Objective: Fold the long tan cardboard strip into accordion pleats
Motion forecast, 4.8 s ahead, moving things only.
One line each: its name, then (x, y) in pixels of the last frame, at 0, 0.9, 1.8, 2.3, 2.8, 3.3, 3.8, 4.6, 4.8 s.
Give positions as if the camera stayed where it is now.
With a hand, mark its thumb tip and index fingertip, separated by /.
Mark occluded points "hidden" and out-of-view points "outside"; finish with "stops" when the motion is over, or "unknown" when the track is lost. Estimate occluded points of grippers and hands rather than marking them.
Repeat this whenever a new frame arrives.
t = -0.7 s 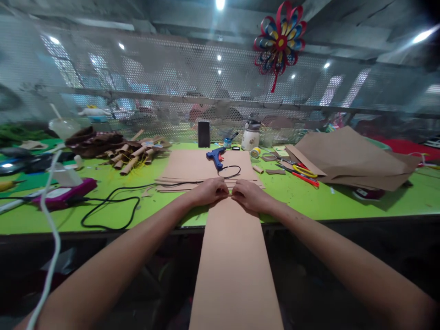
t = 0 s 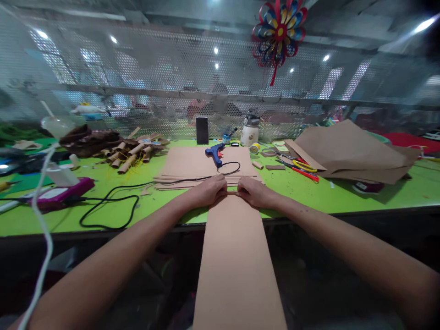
long tan cardboard strip: (236, 257) (235, 258) (234, 256) (235, 258) (232, 246) (235, 233) (228, 240) (235, 229) (233, 230)
left hand: (226, 192)/(224, 195) (219, 193)/(219, 195) (218, 193)/(216, 193) (219, 196)/(216, 198) (229, 178)/(222, 188) (237, 185)/(224, 193) (237, 183)/(228, 190) (236, 181)/(233, 188) (237, 182)/(234, 188)
right hand: (238, 193)/(242, 194) (243, 194)/(246, 194) (248, 194)/(249, 196) (248, 197)/(250, 197) (246, 197)/(247, 196) (250, 192)/(251, 197) (247, 184)/(246, 190) (251, 177)/(244, 183) (251, 178)/(242, 184)

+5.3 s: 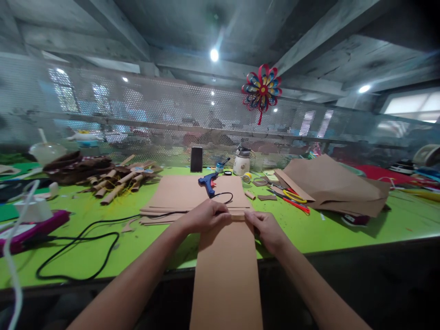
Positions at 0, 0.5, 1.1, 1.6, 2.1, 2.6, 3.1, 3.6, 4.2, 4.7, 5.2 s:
long tan cardboard strip: (227, 274) (229, 278) (226, 270) (224, 268) (224, 274) (226, 276) (230, 276) (231, 278) (237, 280) (240, 293) (239, 291)
left hand: (231, 217)/(229, 223) (230, 219)/(230, 224) (230, 215)/(227, 222) (229, 217)/(224, 223) (230, 219)/(225, 226) (231, 222)/(227, 228) (227, 220)/(212, 227) (226, 224)/(219, 227) (229, 226)/(221, 231) (227, 223)/(219, 227) (227, 214)/(220, 225)
right hand: (247, 214)/(243, 225) (245, 217)/(239, 222) (231, 214)/(231, 222) (230, 216)/(238, 224) (230, 218)/(242, 224) (230, 222)/(235, 229) (233, 218)/(238, 227) (233, 218)/(241, 227) (230, 223)/(239, 232) (236, 218)/(243, 226) (237, 218)/(241, 224)

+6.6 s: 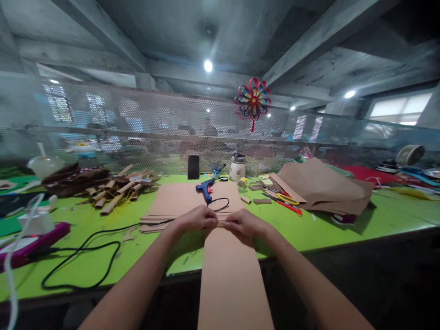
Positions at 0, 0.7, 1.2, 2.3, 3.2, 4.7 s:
long tan cardboard strip: (232, 278) (229, 291) (233, 301) (237, 273) (236, 280) (232, 283)
left hand: (217, 224)/(215, 229) (220, 224)/(218, 230) (221, 225)/(213, 233) (216, 221)/(219, 219) (223, 212)/(224, 219) (218, 231)/(221, 231)
right hand: (226, 227)/(228, 231) (228, 225)/(236, 230) (236, 224)/(242, 229) (242, 221)/(234, 202) (229, 224)/(230, 223) (230, 229)/(229, 231)

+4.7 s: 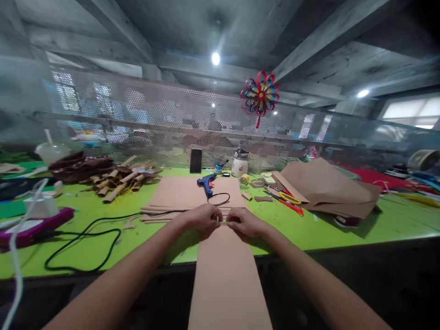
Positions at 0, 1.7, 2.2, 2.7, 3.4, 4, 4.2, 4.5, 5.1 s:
long tan cardboard strip: (228, 278) (235, 311) (235, 310) (236, 308) (232, 269) (226, 279) (222, 285) (226, 285) (231, 284)
right hand: (229, 225)/(228, 226) (239, 230)/(240, 230) (237, 231)/(239, 232) (241, 232)/(241, 232) (239, 227)/(233, 224) (226, 222)/(236, 229) (225, 223)/(235, 229) (227, 222)/(236, 229) (234, 217)/(242, 224)

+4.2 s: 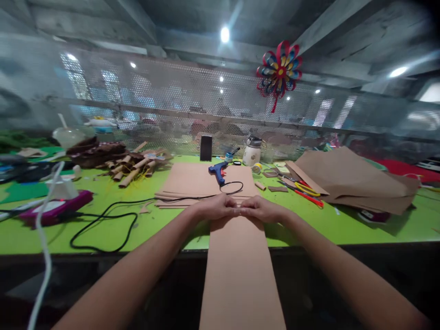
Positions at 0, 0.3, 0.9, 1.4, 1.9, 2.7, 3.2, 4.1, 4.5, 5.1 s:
long tan cardboard strip: (239, 271) (243, 271) (248, 271) (246, 265) (247, 263) (221, 248) (244, 254) (241, 258) (241, 264) (247, 266)
left hand: (244, 212)/(233, 217) (246, 211)/(234, 216) (243, 207)/(229, 214) (229, 205)/(218, 209) (228, 204)/(226, 205) (238, 209)/(243, 212) (230, 183)/(232, 192) (234, 206)/(233, 209) (238, 207)/(236, 210) (236, 210)/(235, 211)
right hand: (241, 210)/(251, 217) (243, 210)/(251, 217) (251, 205)/(258, 212) (254, 201)/(255, 205) (255, 200)/(253, 203) (245, 204)/(239, 201) (246, 204)/(247, 207) (243, 210)/(241, 210) (242, 209)/(241, 210) (240, 211)/(239, 211)

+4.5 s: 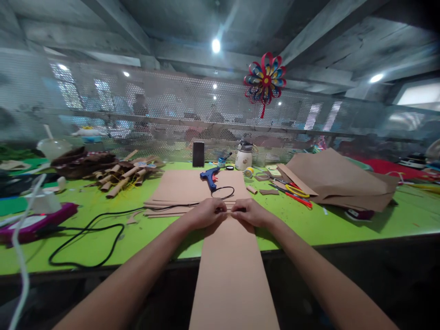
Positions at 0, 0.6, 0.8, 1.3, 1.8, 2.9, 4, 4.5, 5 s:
long tan cardboard strip: (231, 272) (237, 274) (238, 275) (236, 272) (236, 273) (238, 278) (244, 267) (241, 264) (245, 268)
left hand: (227, 213)/(226, 217) (226, 216)/(226, 217) (225, 217)/(225, 218) (219, 216)/(219, 217) (212, 219)/(216, 220) (216, 222)/(219, 225) (236, 211)/(225, 219) (233, 208)/(221, 216) (233, 211)/(222, 219)
right hand: (231, 215)/(231, 217) (230, 218)/(229, 217) (229, 218)/(231, 218) (233, 218)/(237, 218) (240, 217)/(240, 219) (247, 221)/(245, 224) (252, 211)/(244, 206) (244, 199)/(248, 212) (239, 204)/(243, 213)

